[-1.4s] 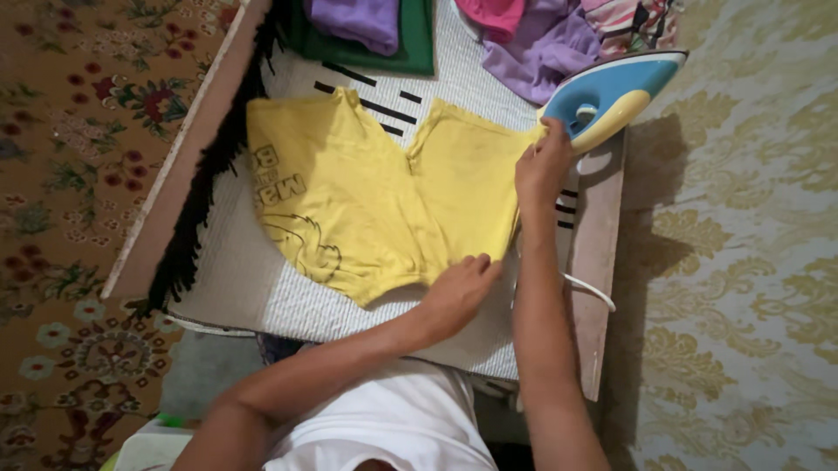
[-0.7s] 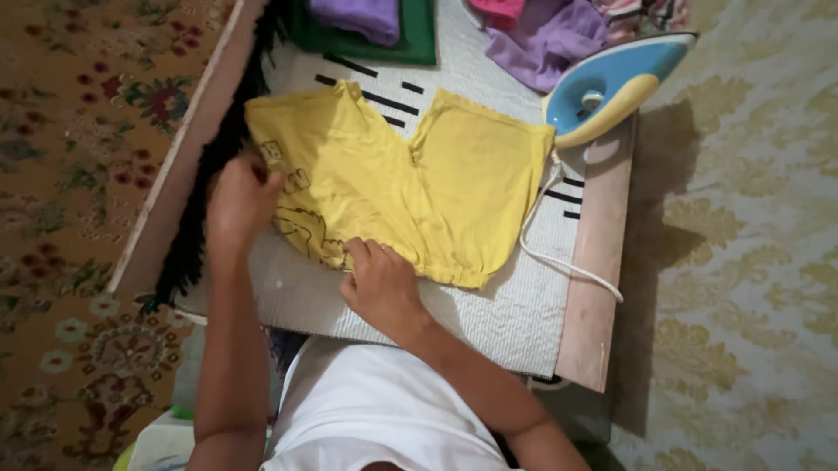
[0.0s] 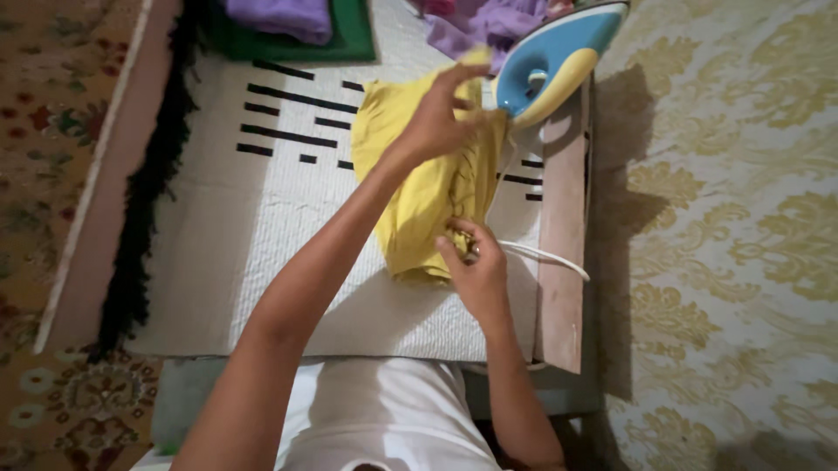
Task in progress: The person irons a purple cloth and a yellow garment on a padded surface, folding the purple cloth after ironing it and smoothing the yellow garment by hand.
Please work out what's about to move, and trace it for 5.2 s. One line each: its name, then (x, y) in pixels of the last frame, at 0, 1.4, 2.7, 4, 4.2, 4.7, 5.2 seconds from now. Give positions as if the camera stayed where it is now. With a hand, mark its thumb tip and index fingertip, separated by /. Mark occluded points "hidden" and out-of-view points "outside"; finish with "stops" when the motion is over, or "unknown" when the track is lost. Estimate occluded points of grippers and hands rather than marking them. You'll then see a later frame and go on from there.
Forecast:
yellow printed shorts: (426, 177) (385, 230) (370, 148) (353, 181) stops
blue and yellow iron: (553, 63) (553, 63) (553, 63) (553, 63) (553, 63) (554, 69) (382, 147)
left hand: (478, 116)/(478, 66) (343, 224)/(300, 175) (408, 267)/(419, 255) (371, 158)/(365, 112) (376, 197)/(364, 150) (408, 251)/(403, 199) (315, 179)/(285, 148)
right hand: (442, 246)/(448, 226) (448, 215)/(500, 189) (445, 92)/(466, 70) (402, 179)/(412, 118) (375, 219)/(407, 157) (506, 117)/(530, 108) (422, 158)/(445, 107)

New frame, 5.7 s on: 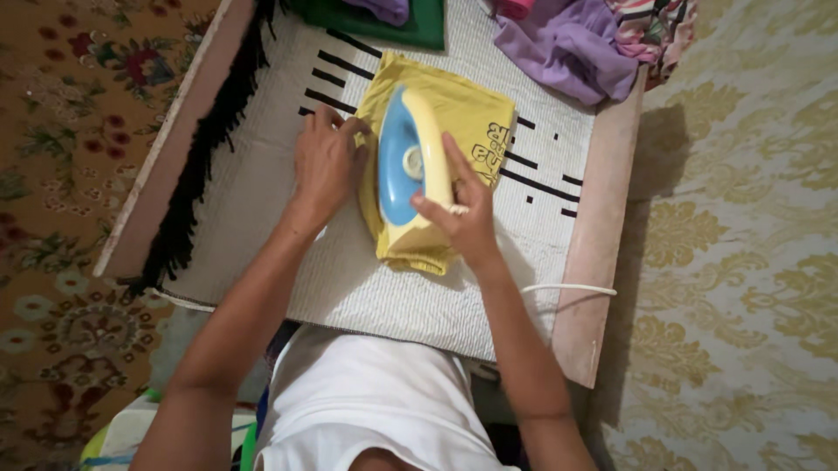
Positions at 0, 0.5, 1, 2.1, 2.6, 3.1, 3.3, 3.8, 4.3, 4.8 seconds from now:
blue and yellow iron: (414, 167) (402, 169) (406, 169) (509, 164) (503, 183) (487, 180) (487, 173) (507, 163) (445, 214) (419, 215)
left hand: (364, 150)/(365, 129) (360, 143)/(362, 128) (354, 148)/(362, 118) (447, 229)/(428, 144) (414, 189)/(396, 115) (363, 143)/(351, 109) (366, 145)/(352, 111) (363, 143)/(349, 110) (352, 138)/(346, 111) (339, 119)/(337, 92)
right hand: (413, 203)/(443, 134) (403, 177)/(431, 120) (402, 182)/(426, 122) (508, 168)/(544, 127) (500, 188)/(534, 147) (484, 193)/(520, 151) (484, 185)/(522, 141) (507, 170)/(543, 128) (482, 240)/(464, 175) (450, 232)/(430, 172)

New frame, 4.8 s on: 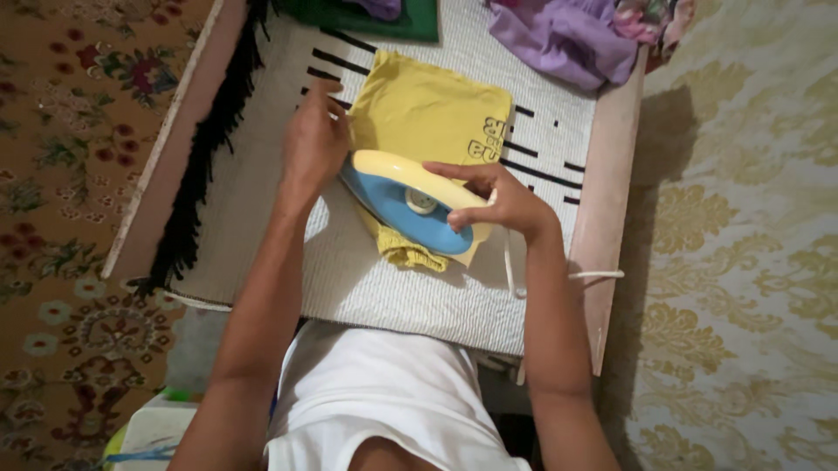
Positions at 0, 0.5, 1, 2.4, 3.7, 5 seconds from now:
blue and yellow iron: (416, 201) (431, 189) (431, 182) (472, 167) (462, 154) (482, 166)
left hand: (338, 113)/(336, 86) (356, 140)/(359, 114) (361, 135)/(356, 117) (372, 91)/(380, 57) (406, 109)/(422, 89) (403, 251)/(384, 176)
right hand: (449, 222)/(428, 163) (458, 210)/(449, 150) (455, 200)/(450, 139) (479, 171)/(505, 123) (449, 165)/(479, 112) (470, 183)/(516, 122)

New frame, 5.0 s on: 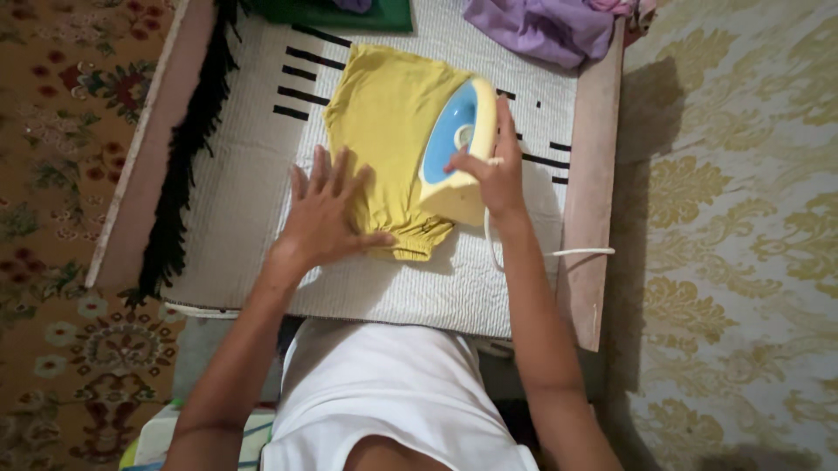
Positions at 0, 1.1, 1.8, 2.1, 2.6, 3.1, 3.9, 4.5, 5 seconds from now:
blue and yellow iron: (461, 147) (367, 184) (454, 125) (454, 163) (454, 167) (428, 154) (390, 178) (411, 127) (444, 145)
left hand: (390, 240)/(365, 166) (318, 153)/(320, 110) (400, 127)/(386, 81) (407, 99)/(379, 48) (403, 143)/(381, 91) (367, 124)/(351, 77) (334, 114)/(333, 75) (350, 113)/(349, 77) (346, 109)/(354, 79)
right hand: (450, 164)/(492, 97) (365, 218)/(379, 121) (445, 137)/(486, 67) (448, 179)/(486, 112) (451, 187)/(486, 121) (423, 183)/(450, 108) (397, 215)/(405, 128) (403, 152)/(438, 74) (431, 162)/(481, 98)

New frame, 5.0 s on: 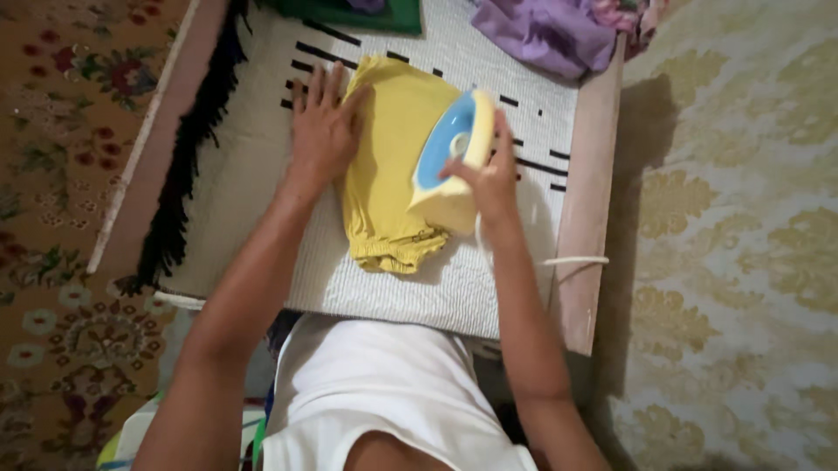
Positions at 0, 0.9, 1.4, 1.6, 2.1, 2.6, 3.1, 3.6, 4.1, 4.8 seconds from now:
blue and yellow iron: (454, 157) (463, 169) (456, 151) (470, 177) (421, 184) (383, 183) (387, 154) (479, 150) (426, 162) (516, 164)
left hand: (357, 118)/(365, 89) (356, 113)/(378, 91) (398, 106)/(395, 66) (395, 101)/(386, 56) (363, 83)/(366, 49) (349, 65)/(343, 29) (354, 84)/(364, 65) (368, 105)/(371, 68) (371, 104)/(371, 67) (373, 102)/(372, 61)
right hand: (441, 174)/(492, 112) (457, 187)/(497, 121) (458, 167)/(484, 107) (473, 184)/(506, 131) (424, 196)/(458, 135) (385, 201)/(401, 128) (381, 172)/(398, 102) (479, 161)/(506, 106) (424, 176)/(453, 117) (533, 161)/(543, 134)

